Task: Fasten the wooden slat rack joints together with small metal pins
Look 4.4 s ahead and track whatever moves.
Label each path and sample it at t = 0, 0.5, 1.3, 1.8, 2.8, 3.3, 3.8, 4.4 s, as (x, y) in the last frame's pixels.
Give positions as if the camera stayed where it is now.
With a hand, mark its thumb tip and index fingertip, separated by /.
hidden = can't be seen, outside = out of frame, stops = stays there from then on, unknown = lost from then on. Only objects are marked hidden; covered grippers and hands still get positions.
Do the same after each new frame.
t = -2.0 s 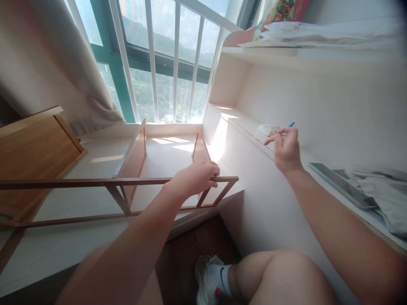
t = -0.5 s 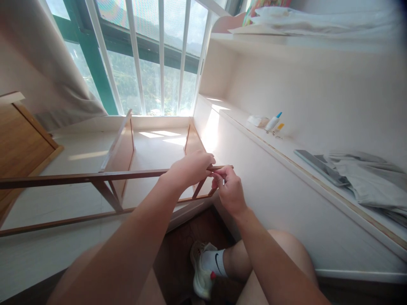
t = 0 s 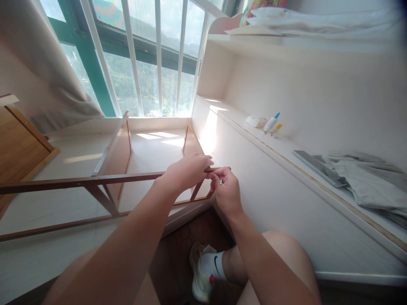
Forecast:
silver L-shaped hex key: (221, 181) (218, 181) (222, 187) (225, 191) hidden hidden hidden hidden
right hand: (212, 173)/(212, 177) (212, 172)/(210, 180) (211, 174)/(210, 180) (212, 189)/(215, 184) (206, 227)/(200, 219) (212, 216)/(204, 206) (214, 172)/(213, 178) (214, 170)/(211, 181)

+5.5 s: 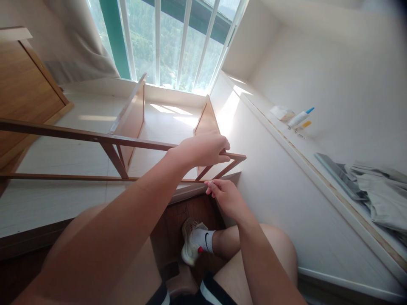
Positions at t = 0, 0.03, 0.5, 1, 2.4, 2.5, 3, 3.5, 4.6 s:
silver L-shaped hex key: hidden hidden (230, 173) (228, 162) (230, 167) (229, 165) (227, 160) stops
right hand: (210, 183)/(206, 192) (210, 183)/(206, 192) (230, 171)/(227, 164) (230, 166)/(228, 159) (230, 169)/(227, 162) (229, 169)/(225, 164) (229, 164)/(226, 178) (230, 164)/(223, 171) (227, 164)/(237, 176)

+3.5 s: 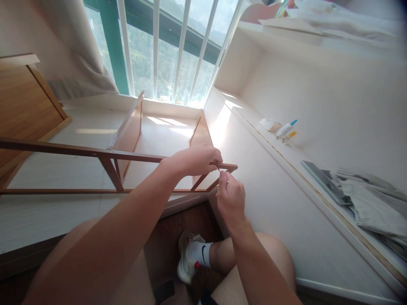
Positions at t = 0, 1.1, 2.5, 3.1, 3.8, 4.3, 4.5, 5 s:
right hand: (222, 174)/(216, 181) (220, 175)/(229, 186) (221, 175)/(219, 186) (222, 175)/(220, 186) (221, 174)/(220, 184) (223, 171)/(221, 187) (221, 171)/(224, 184) (221, 171)/(224, 185)

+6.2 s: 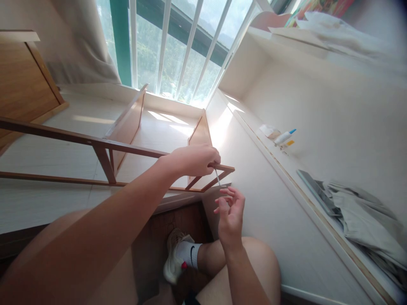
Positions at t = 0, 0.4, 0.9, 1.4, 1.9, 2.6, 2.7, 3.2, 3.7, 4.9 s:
right hand: (223, 200)/(229, 190) (221, 193)/(229, 187) (221, 188)/(224, 188) (220, 187)/(219, 190) (219, 186)/(219, 190) unknown

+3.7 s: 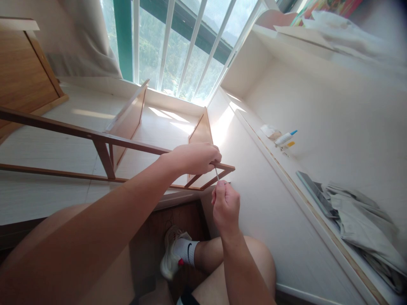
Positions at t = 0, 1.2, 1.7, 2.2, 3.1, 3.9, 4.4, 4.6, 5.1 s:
wooden slat rack frame: (99, 137) hidden hidden (99, 137) (132, 130) (156, 134) (155, 137) (154, 138) (162, 140)
silver L-shaped hex key: (217, 174) (215, 174) (216, 173) (217, 173) (224, 157) (229, 157) stops
right hand: (220, 183)/(216, 198) (215, 184)/(214, 195) (217, 184)/(217, 195) (219, 183)/(219, 196) (229, 160)/(224, 168) (234, 160)/(226, 157) (230, 163)/(223, 160) stops

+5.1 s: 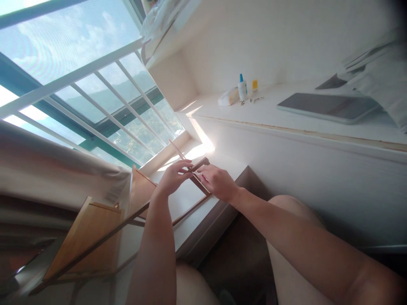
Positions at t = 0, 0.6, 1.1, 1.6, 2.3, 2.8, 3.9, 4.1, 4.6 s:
wooden slat rack frame: (127, 222) (128, 220) (133, 217) (135, 215) stops
silver L-shaped hex key: (196, 175) (196, 174) (197, 169) stops
left hand: (193, 173)/(195, 167) (193, 173)/(196, 167) (196, 168)/(198, 162) stops
right hand: (200, 175)/(197, 175) (199, 175)/(200, 175) (199, 171)/(205, 176) (203, 167)/(207, 177) (201, 170)/(207, 184) (203, 168)/(207, 176) (202, 167)/(205, 175) (201, 167)/(205, 179) (202, 167)/(208, 176)

